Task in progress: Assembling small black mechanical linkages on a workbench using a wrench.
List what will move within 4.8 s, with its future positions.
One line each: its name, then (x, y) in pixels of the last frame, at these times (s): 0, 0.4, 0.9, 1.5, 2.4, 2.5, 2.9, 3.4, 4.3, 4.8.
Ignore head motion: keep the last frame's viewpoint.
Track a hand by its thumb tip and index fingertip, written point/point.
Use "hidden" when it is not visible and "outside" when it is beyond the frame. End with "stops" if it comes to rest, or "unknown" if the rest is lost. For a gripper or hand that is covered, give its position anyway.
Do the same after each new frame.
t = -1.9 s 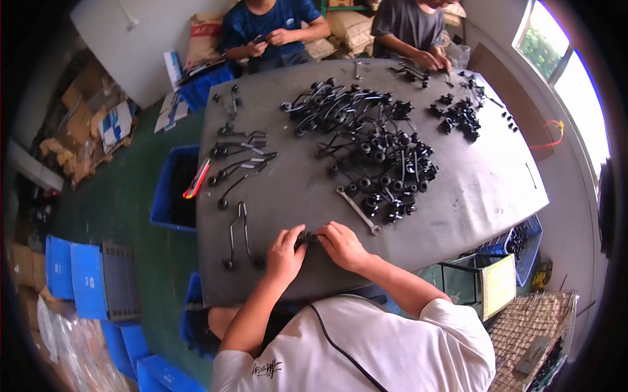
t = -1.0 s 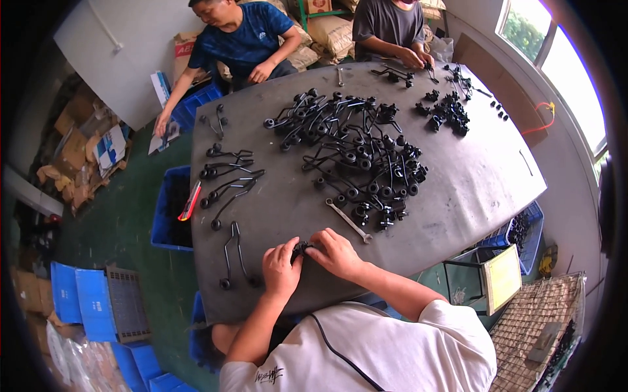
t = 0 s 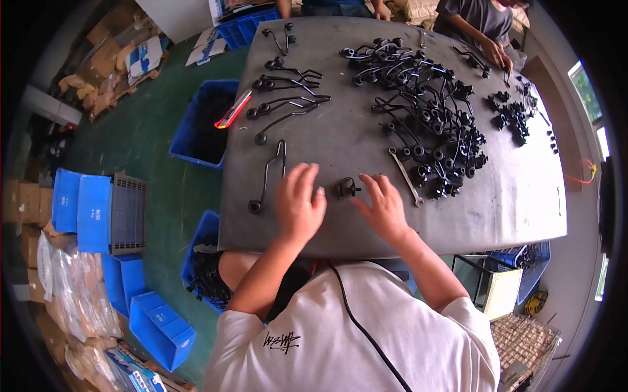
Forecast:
black U-shaped wire arm with rollers: (272, 177) (283, 182) (315, 186) (330, 194) stops
black clamp hub with bolt: (345, 187) (348, 188) (355, 179) (332, 189) (328, 188) (328, 188) (328, 186) (327, 186) (325, 188) (322, 188)
small black clamp plate: hidden hidden hidden (381, 187) (381, 187) (381, 187) (381, 187) (381, 187) (342, 185) (332, 186)
left hand: (318, 190)/(315, 166) (277, 193)/(266, 177) (310, 203)/(301, 184) (324, 194)/(320, 187) (325, 198)/(322, 183) (325, 199)/(322, 184) (324, 198)/(317, 184) (329, 201)/(326, 177) stops
right hand: (359, 198)/(364, 174) (357, 192)/(356, 170) (368, 185)/(363, 166) (346, 195)/(334, 177) (343, 188)/(337, 171) (343, 189)/(337, 171) (342, 191)/(336, 172) (346, 202)/(335, 178) (347, 182)/(345, 175) (333, 187)/(337, 181)

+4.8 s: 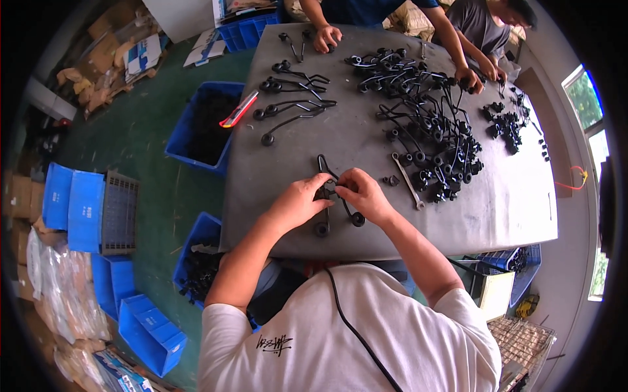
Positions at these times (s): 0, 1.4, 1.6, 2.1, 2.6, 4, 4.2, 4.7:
small black round cap: (392, 180) (391, 183) (391, 181) (369, 204) (344, 190) (345, 192) (349, 192) hidden
left hand: (331, 205)/(329, 180) (320, 196)/(307, 190) (317, 191)/(309, 188) (323, 193)/(319, 192) (327, 197)/(319, 196) (329, 198)/(321, 199) stops
right hand: (338, 189)/(341, 183) (390, 186)/(395, 171) (393, 187)/(393, 178) (369, 213)/(369, 201) (342, 197)/(344, 185) (351, 201)/(352, 192) (352, 201)/(351, 192) (347, 198)/(356, 199)

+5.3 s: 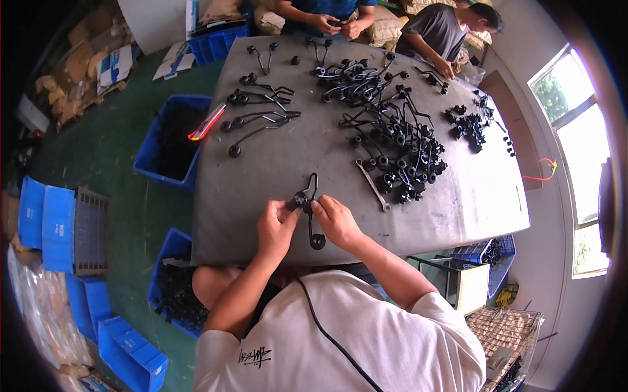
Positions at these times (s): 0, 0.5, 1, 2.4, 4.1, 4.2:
silver combination wrench: (372, 184) (365, 179) (326, 213) (311, 174) (361, 175) (361, 175)
black U-shaped wire arm with rollers: (310, 211) (289, 199) (291, 199) (293, 197) hidden hidden
black clamp hub with bolt: (303, 200) (283, 189) (286, 192) (287, 190) hidden hidden
small black clamp plate: (309, 205) (293, 195) (295, 194) (296, 191) hidden hidden
left hand: (298, 210)/(287, 205) (281, 203)/(265, 193) (285, 209)/(268, 196) (286, 210)/(274, 193) (230, 160)/(225, 145) (237, 151)/(233, 135)
right hand: (313, 204)/(319, 210) (367, 188)/(370, 177) (329, 207)/(329, 203) (306, 181)/(309, 185) (350, 208)/(350, 200) (352, 207)/(352, 199)

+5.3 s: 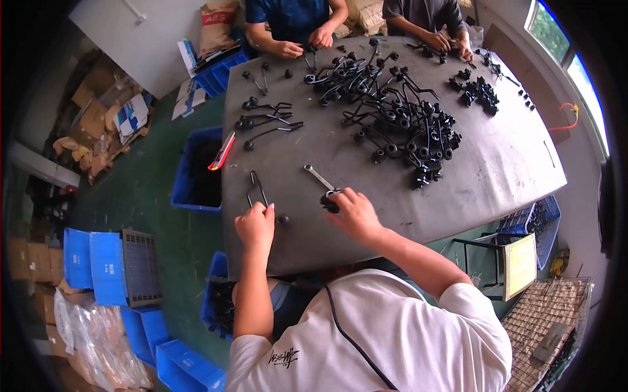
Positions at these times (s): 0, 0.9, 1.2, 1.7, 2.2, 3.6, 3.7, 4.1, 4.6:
black clamp hub with bolt: (332, 201) (330, 188) (338, 199) (336, 200) (335, 197) (336, 191) stops
left hand: (272, 207)/(264, 215) (323, 197)/(324, 185) (338, 210)/(334, 194) (334, 205)/(331, 188) (334, 203)/(330, 186) (334, 198)/(329, 180) (334, 197)/(330, 180) (334, 198)/(330, 180) (332, 204)/(328, 182)
right hand: (328, 217)/(330, 199) (352, 192)/(352, 176) (355, 201)/(354, 192) (350, 197)/(352, 192) (350, 200)/(349, 192) (348, 194)/(347, 187) (348, 192)/(347, 186) (351, 194)/(349, 188) (352, 199)/(344, 182)

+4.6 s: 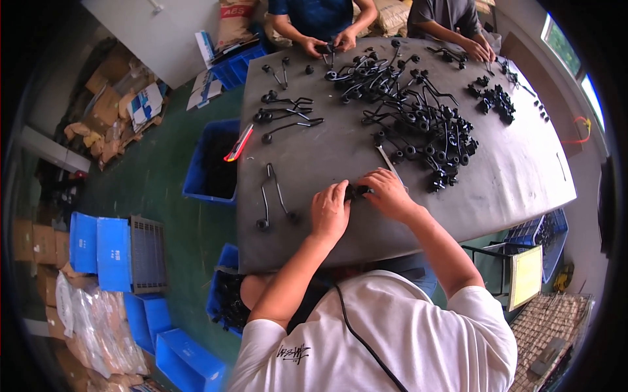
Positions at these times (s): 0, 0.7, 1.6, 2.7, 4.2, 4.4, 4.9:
black U-shaped wire arm with rollers: (273, 198) (278, 195) (329, 201) stops
black clamp hub with bolt: (354, 191) (348, 195) (331, 195) (328, 195) (321, 193) stops
small black clamp plate: hidden hidden hidden (374, 186) (367, 186) (365, 187) (353, 196)
left hand: (346, 203)/(343, 180) (274, 210)/(266, 202) (320, 193)/(319, 187) (322, 208)/(314, 198) (326, 206)/(321, 185) stops
right hand: (366, 198)/(359, 181) (356, 199)/(348, 183) (346, 198)/(335, 183) (340, 196)/(330, 181) (367, 192)/(367, 179) (361, 192)/(360, 181) (358, 196)/(358, 191)

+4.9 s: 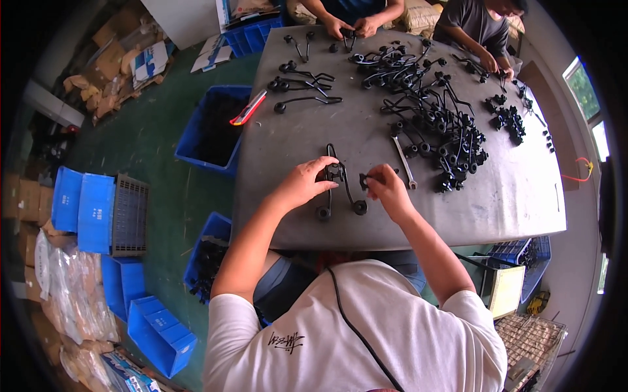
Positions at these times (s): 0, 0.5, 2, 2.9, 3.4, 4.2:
small black clamp plate: (364, 181) (346, 173) (343, 176) (343, 178) stops
small black round cap: hidden (387, 172) (387, 172) (381, 174) (369, 182) (370, 181)
left hand: (335, 186)/(335, 163) (333, 186)/(336, 162) (331, 180)/(327, 154) (331, 184)/(318, 175) (328, 192)/(315, 180) (330, 185)/(320, 184)
right hand: (367, 182)/(368, 178) (348, 174)/(349, 168) (344, 170)/(337, 174) (383, 178)/(383, 169) (367, 186)/(370, 177) (369, 187)/(372, 175)

